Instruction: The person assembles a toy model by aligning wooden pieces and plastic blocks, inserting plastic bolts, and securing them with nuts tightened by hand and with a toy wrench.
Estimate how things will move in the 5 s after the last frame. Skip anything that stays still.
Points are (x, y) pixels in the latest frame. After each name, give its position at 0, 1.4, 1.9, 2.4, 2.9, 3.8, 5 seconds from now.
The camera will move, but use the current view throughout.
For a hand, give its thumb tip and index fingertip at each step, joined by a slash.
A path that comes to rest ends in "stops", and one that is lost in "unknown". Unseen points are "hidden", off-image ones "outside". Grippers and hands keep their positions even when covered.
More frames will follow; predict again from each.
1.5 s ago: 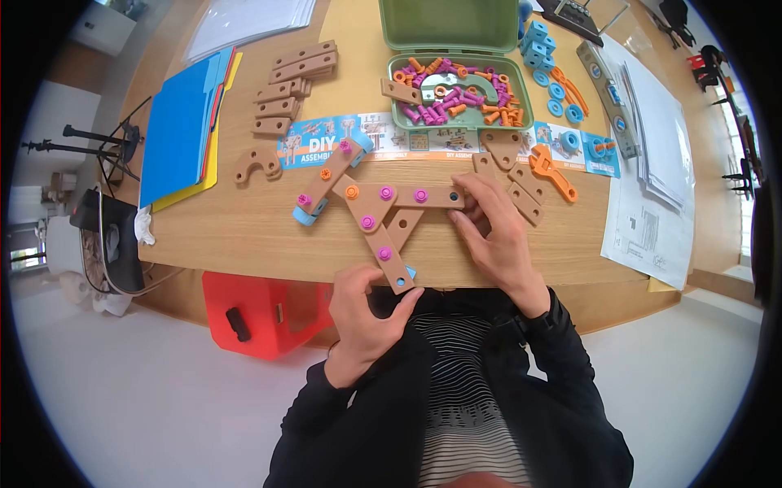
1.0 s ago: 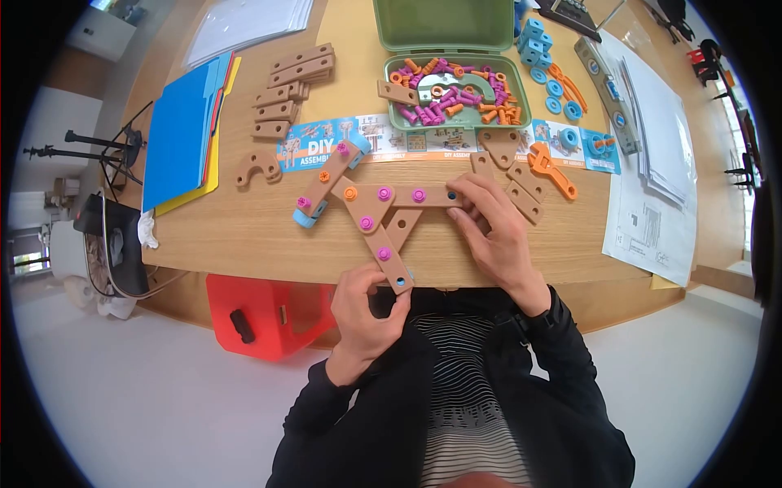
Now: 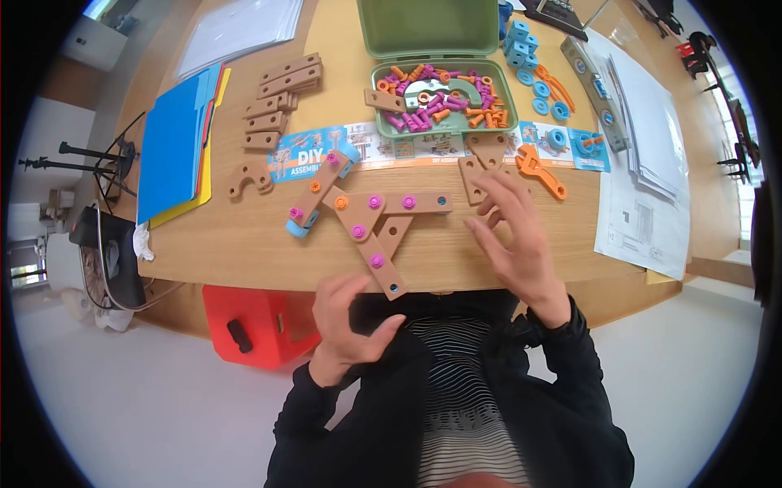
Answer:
purple plastic bolt: hidden hidden hidden (450, 88) (446, 201) (441, 203) (440, 204)
right hand: (474, 223)/(476, 180) (442, 80)/(433, 63) (434, 76)/(433, 66) (454, 93)/(452, 78) (461, 200)/(452, 190) (449, 212)/(454, 199) (455, 211)/(464, 201)

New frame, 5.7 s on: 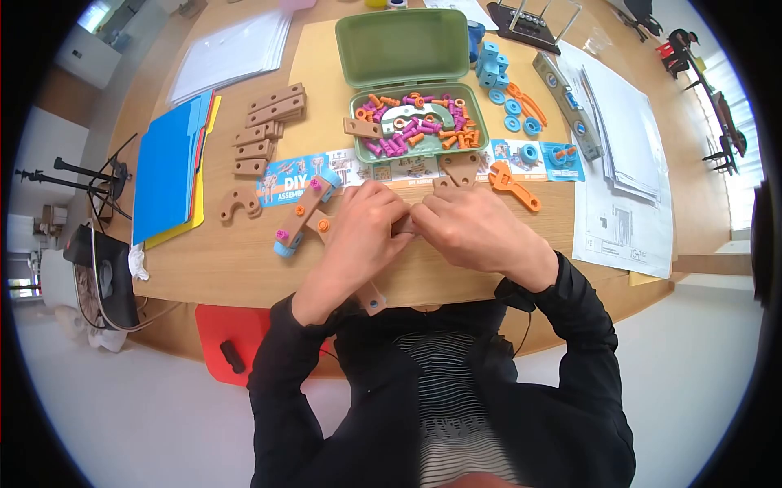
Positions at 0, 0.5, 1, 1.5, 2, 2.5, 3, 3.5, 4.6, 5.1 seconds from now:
purple plastic bolt: hidden hidden hidden (438, 126) (384, 305) (378, 312) hidden hidden hidden hidden
left hand: (408, 233)/(405, 218) (407, 234)/(408, 215) (406, 234)/(408, 214) (395, 236)/(393, 205) (357, 321)/(358, 284) (363, 316)/(383, 269) (372, 308)/(389, 264) (368, 298)/(388, 264) (373, 299)/(397, 263) (374, 298)/(397, 263)
right hand: (433, 230)/(434, 221) (479, 120)/(477, 115) (463, 117)/(465, 109) (445, 138)/(440, 116) (399, 310)/(389, 299) (391, 316)/(391, 306) (393, 316)/(379, 308) (391, 319)/(382, 309) (387, 319)/(379, 304) (394, 311)/(390, 299)

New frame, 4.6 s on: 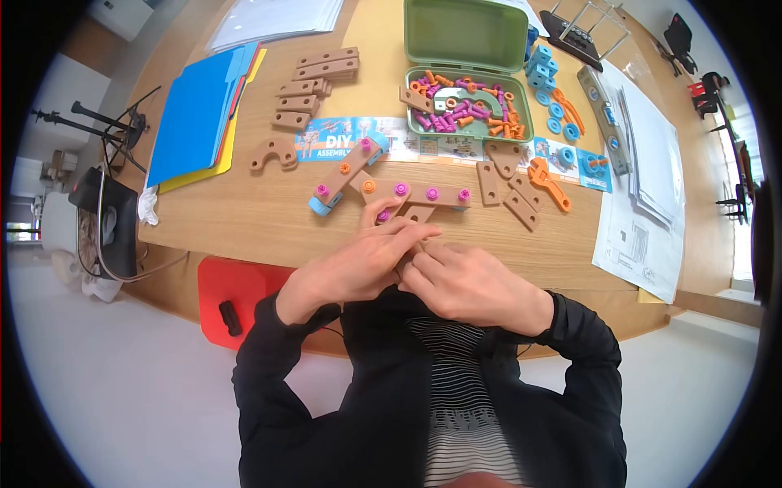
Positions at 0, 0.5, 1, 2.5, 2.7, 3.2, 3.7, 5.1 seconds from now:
orange toy wrench: (549, 184) (549, 184) (549, 184) hidden (551, 183) (519, 189) (492, 183) (507, 190)
left hand: (405, 269)/(440, 234) (407, 269)/(440, 234) (409, 271)/(442, 239) (405, 281)/(429, 248) (409, 234)/(416, 204) (446, 212)/(449, 187) stops
right hand: (421, 290)/(416, 273) (430, 282)/(428, 269) (433, 288)/(429, 271) (518, 183)/(525, 177) (553, 190)/(562, 182) (536, 200)/(539, 183) (516, 194)/(505, 173) (522, 203)/(525, 186)

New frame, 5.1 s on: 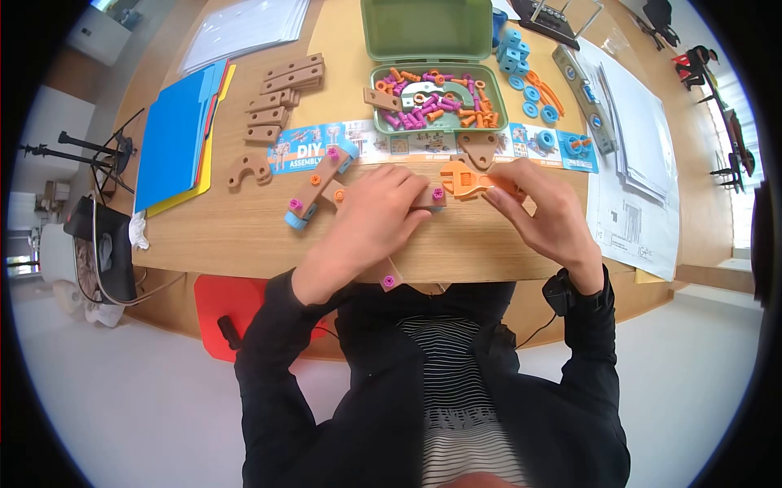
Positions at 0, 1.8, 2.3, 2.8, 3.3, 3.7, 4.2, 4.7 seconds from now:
orange toy wrench: (479, 182) (486, 177) (490, 175) (493, 175) (493, 170) (479, 185) (474, 174) (466, 170)
left hand: (424, 214)/(423, 186) (444, 206)/(437, 189) (435, 204)/(443, 181) (429, 202)/(445, 183) (429, 200)/(441, 183) (428, 203)/(434, 181) (427, 201)/(431, 179) (432, 202)/(444, 163)
right hand: (495, 194)/(498, 176) (499, 188)/(503, 178) (503, 189)/(507, 173) (503, 189)/(507, 177) (508, 186)/(510, 171) (498, 195)/(496, 175) (496, 179)/(486, 161) (489, 171)/(472, 158)

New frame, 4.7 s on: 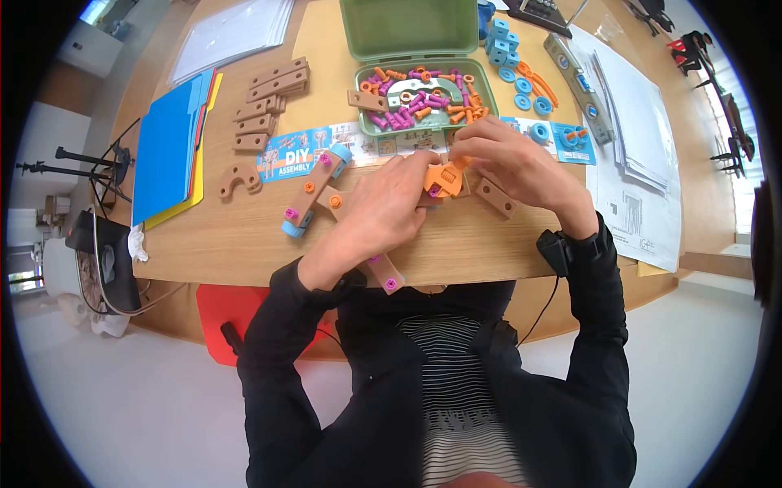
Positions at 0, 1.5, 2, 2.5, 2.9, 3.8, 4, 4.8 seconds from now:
right hand: (479, 168)/(460, 157) (484, 162)/(446, 155) (491, 175)/(446, 155) (484, 185)/(459, 159) (487, 191)/(470, 165) (492, 187)/(467, 166) (488, 181)/(468, 165) (485, 182)/(477, 169)

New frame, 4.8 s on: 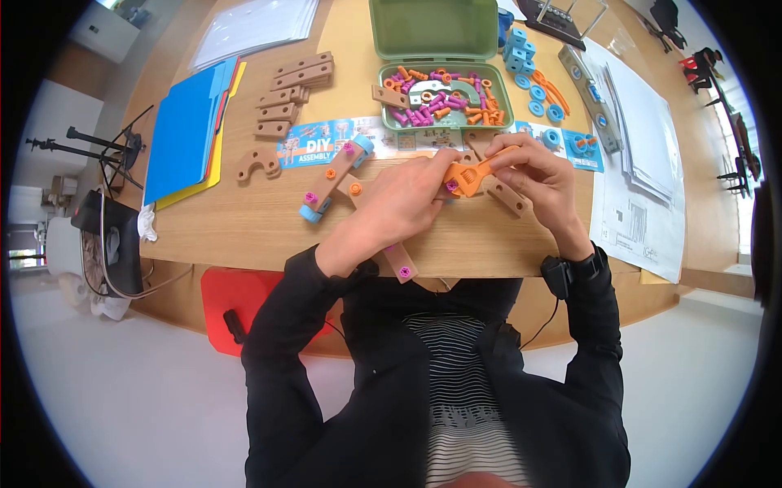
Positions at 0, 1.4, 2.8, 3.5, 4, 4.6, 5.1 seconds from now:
orange toy wrench: (480, 170) (507, 191) (452, 245) (419, 245) (413, 242) (413, 233) (411, 233)
left hand: (437, 198)/(453, 159) (414, 225)/(440, 192) (391, 282)/(415, 241) (388, 269)/(418, 212) (393, 265)/(421, 202) (387, 268)/(419, 203) (391, 262)/(417, 199)
right hand: (500, 179)/(494, 165) (532, 205)/(532, 189) (477, 250)/(475, 238) (448, 245)/(434, 239) (447, 235)/(428, 234) (444, 223)/(427, 225) (444, 226)/(425, 227)

